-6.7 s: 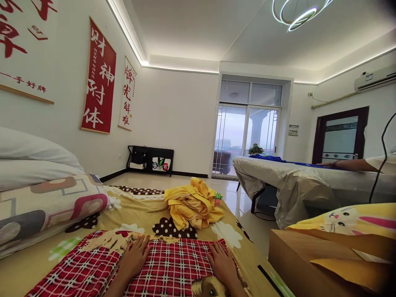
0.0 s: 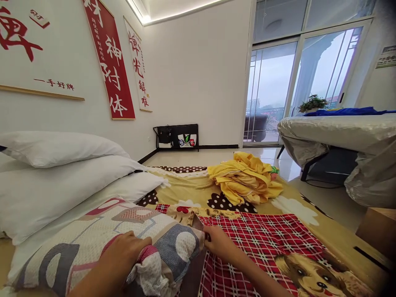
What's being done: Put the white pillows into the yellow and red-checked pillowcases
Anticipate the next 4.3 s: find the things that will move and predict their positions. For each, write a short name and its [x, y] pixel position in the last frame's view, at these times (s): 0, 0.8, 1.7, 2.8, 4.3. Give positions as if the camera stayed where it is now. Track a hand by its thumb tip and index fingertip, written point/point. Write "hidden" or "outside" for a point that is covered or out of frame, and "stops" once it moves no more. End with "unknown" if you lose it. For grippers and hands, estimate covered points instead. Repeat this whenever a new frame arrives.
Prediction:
red-checked pillowcase with puppy print: [254, 256] [261, 267] [267, 279] [269, 271] [261, 278]
white pillow with pink and grey pattern: [118, 247] [113, 269] [110, 284] [119, 275] [112, 261]
left hand: [138, 269]/[144, 261] outside outside [192, 220]/[188, 209] [161, 271]/[174, 260]
right hand: [208, 241]/[204, 243] outside outside [208, 226]/[205, 228] [188, 285]/[191, 282]

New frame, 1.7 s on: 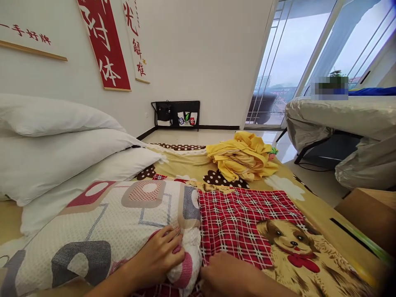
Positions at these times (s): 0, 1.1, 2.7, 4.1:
red-checked pillowcase with puppy print: [251, 239] [253, 233] [247, 240] [248, 228]
white pillow with pink and grey pattern: [111, 239] [119, 233] [109, 223] [145, 216]
left hand: [179, 262]/[181, 254] [188, 191]/[184, 183] [156, 232]/[169, 223] [192, 199]/[188, 202]
right hand: [209, 290]/[210, 284] [203, 198]/[199, 199] [181, 243]/[183, 241] [204, 190]/[208, 190]

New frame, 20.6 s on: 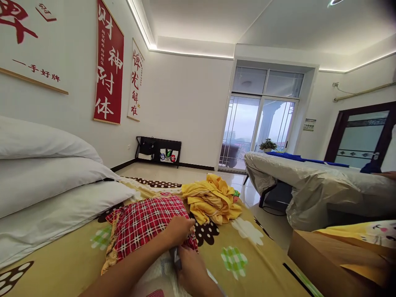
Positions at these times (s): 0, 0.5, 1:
left hand: [189, 227]/[190, 229] [135, 251]/[144, 237] [130, 263]/[132, 271]

